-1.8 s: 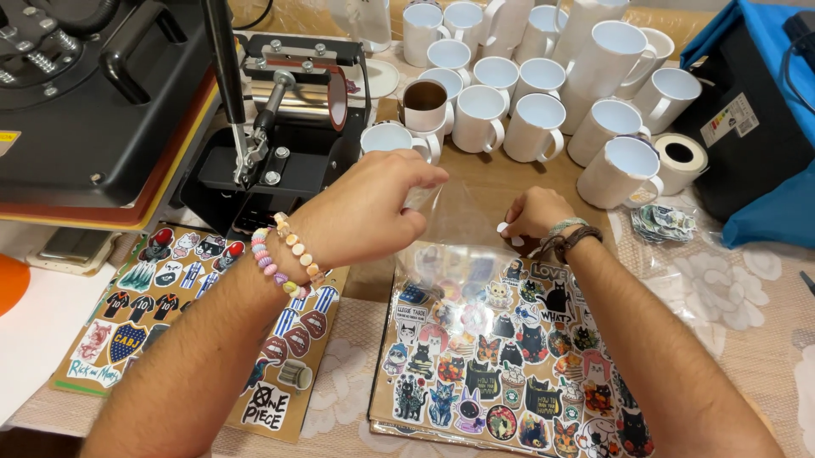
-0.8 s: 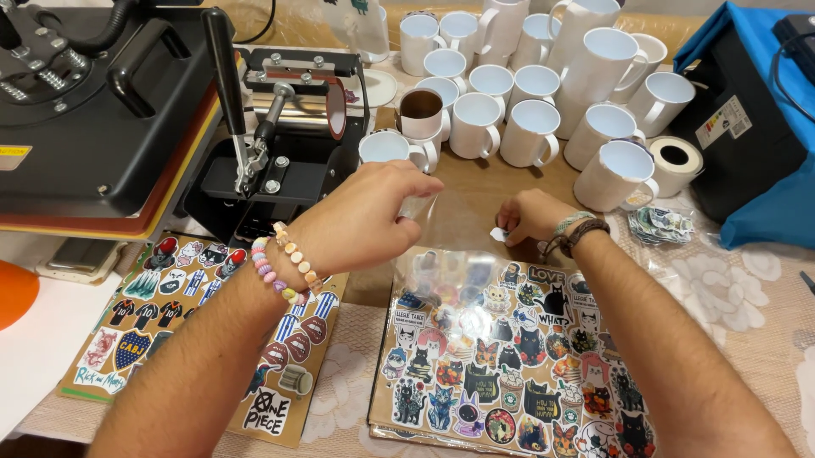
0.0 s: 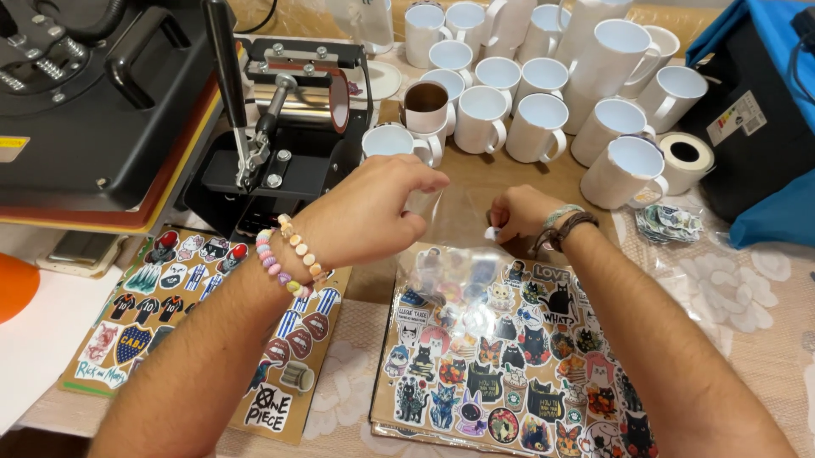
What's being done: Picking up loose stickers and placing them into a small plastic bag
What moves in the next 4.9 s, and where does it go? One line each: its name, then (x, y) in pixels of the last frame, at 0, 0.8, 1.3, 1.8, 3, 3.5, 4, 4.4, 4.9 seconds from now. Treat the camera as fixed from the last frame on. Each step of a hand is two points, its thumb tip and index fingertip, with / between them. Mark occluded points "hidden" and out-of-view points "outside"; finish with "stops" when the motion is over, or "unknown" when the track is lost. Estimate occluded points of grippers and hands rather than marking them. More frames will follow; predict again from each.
small clear plastic bag: (448, 247) (447, 248) (450, 246) (443, 246) (439, 247) (445, 245) (445, 248) (441, 242) (423, 249)
white sticker with dark print: (499, 235) (516, 148) hidden hidden hidden hidden hidden hidden hidden
small round white sticker: (489, 234) (489, 234) (489, 234) (489, 234) (497, 235) (495, 232) (434, 204) hidden hidden
left hand: (408, 214)/(441, 193) (404, 217)/(441, 186) (401, 214)/(441, 181) (400, 214)/(435, 189) (407, 215)/(439, 195) (413, 212)/(442, 198) (417, 209)/(451, 185) (396, 210)/(433, 176) (379, 214)/(418, 183)
right hand: (498, 243)/(494, 226) (504, 179)/(505, 152) (553, 196)/(553, 191) (544, 254)/(548, 239) (497, 240)/(498, 227) (496, 237)/(498, 226) (437, 221)/(440, 207) (512, 236)/(501, 221) (514, 247)/(501, 233)

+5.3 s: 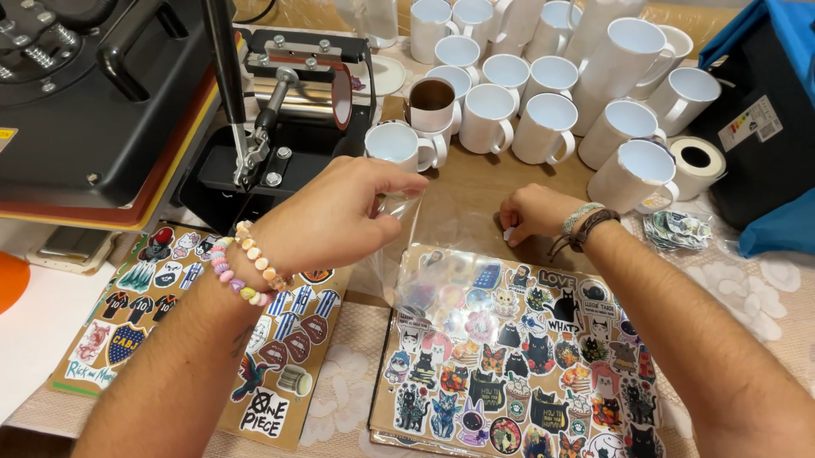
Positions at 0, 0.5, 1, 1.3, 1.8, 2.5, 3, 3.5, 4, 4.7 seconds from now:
small clear plastic bag: (430, 257) (433, 259) (441, 252) (454, 254) (473, 237) (479, 286) (509, 308) (501, 296) (498, 290) (525, 61)
small round white sticker: (508, 234) (511, 234) (502, 185) hidden hidden hidden hidden hidden hidden hidden
left hand: (386, 219)/(426, 187) (389, 219)/(430, 187) (399, 213)/(435, 180) (406, 213)/(449, 177) (436, 167)/(438, 107) (436, 246)/(403, 173) (462, 286)/(451, 274) (467, 294)/(468, 277) (444, 277)/(456, 270) (487, 41)/(539, 9)
right hand: (513, 245)/(511, 232) (515, 245)/(511, 231) (485, 207)/(492, 190) (456, 218)/(466, 187) (513, 238)/(500, 230) (525, 305)/(547, 226) (555, 282)/(559, 278) (540, 294)/(539, 273) (550, 290)/(552, 287) (639, 268)/(635, 259)

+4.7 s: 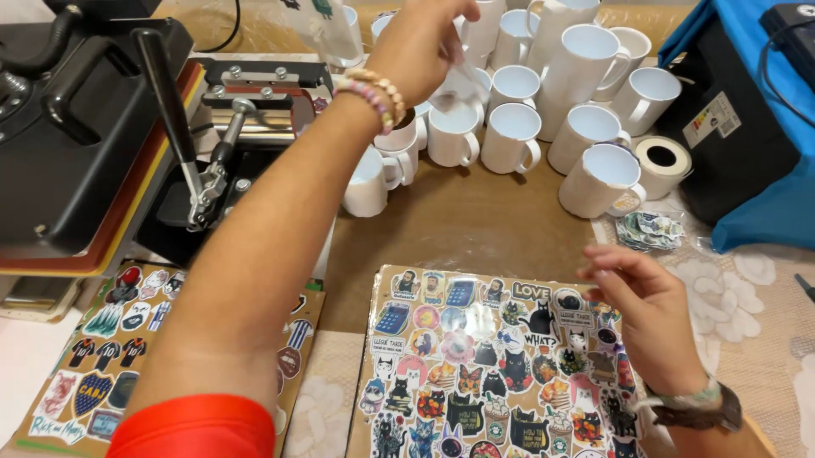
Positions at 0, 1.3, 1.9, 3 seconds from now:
small clear plastic bag: (461, 79) hidden (437, 124) (437, 124)
left hand: (426, 59)/(472, 25) (468, 132)/(486, 105) (46, 367)/(31, 361) (94, 323)/(81, 357)
right hand: (597, 275)/(592, 266) (661, 357)/(657, 331) (341, 423)/(341, 388) (290, 384)/(293, 380)

